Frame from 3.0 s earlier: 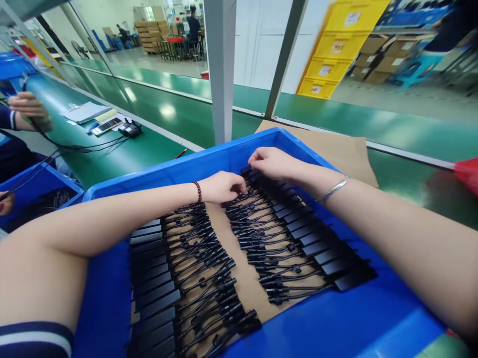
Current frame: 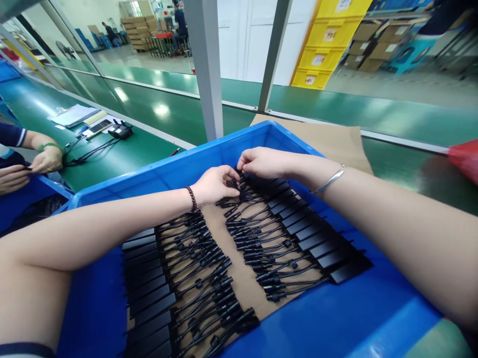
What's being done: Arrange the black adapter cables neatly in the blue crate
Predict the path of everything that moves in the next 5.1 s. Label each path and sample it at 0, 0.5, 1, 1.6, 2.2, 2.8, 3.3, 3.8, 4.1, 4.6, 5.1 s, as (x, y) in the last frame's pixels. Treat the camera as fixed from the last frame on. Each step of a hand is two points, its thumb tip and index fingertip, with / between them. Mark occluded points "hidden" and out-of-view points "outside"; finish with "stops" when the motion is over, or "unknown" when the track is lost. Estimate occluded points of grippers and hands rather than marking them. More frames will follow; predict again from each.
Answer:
left hand: (240, 195)/(239, 181) (244, 184)/(238, 174) (243, 180)/(242, 176) (243, 178)/(243, 179) (245, 184)/(244, 182) (244, 181)/(244, 180) (239, 182)/(235, 172) (240, 182)/(236, 178) (241, 182)/(236, 179) (242, 183)/(240, 181) (243, 186)/(240, 183)
right hand: (246, 171)/(240, 172) (248, 172)/(240, 172) (247, 176)/(243, 175) (248, 178)/(246, 179) (252, 182)/(248, 185) (252, 175)/(249, 176) (250, 171)/(241, 173) (247, 175)/(242, 176) (246, 179)/(241, 180) (245, 181)/(244, 181) (246, 182)/(249, 185)

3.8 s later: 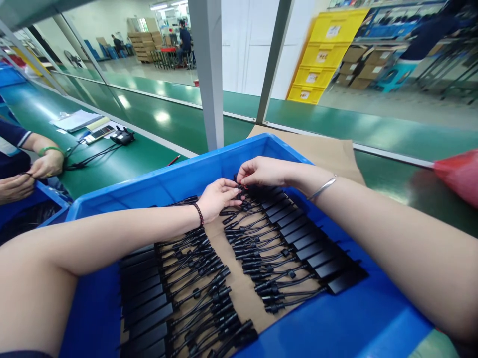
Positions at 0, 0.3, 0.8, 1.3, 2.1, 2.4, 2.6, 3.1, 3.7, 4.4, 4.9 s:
right hand: (247, 185)/(241, 186) (245, 189)/(241, 189) (244, 191)/(244, 191) (246, 192)/(248, 195) (246, 182)/(242, 183) (244, 180)/(244, 183) (244, 179)/(242, 182) (243, 185)/(240, 187) (242, 187)/(241, 189) (249, 186)/(250, 190) (254, 189)/(256, 190)

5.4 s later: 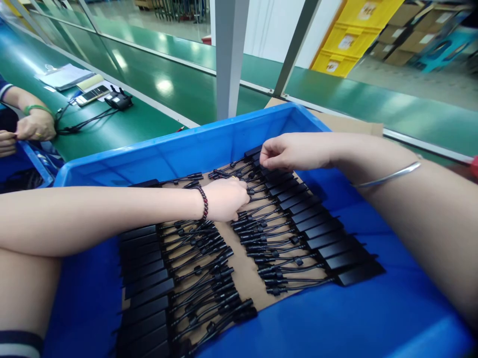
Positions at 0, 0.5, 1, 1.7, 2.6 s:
black adapter cable: (256, 175) (256, 175) (256, 175) (261, 174) (278, 188)
left hand: (235, 216)/(235, 209) (237, 232)/(235, 219) (238, 226)/(237, 219) (262, 190)/(256, 184) (280, 195)/(269, 187)
right hand: (268, 168)/(269, 170) (267, 168)/(268, 170) (265, 171)/(266, 171) (265, 164)/(265, 166) (284, 174)/(275, 175)

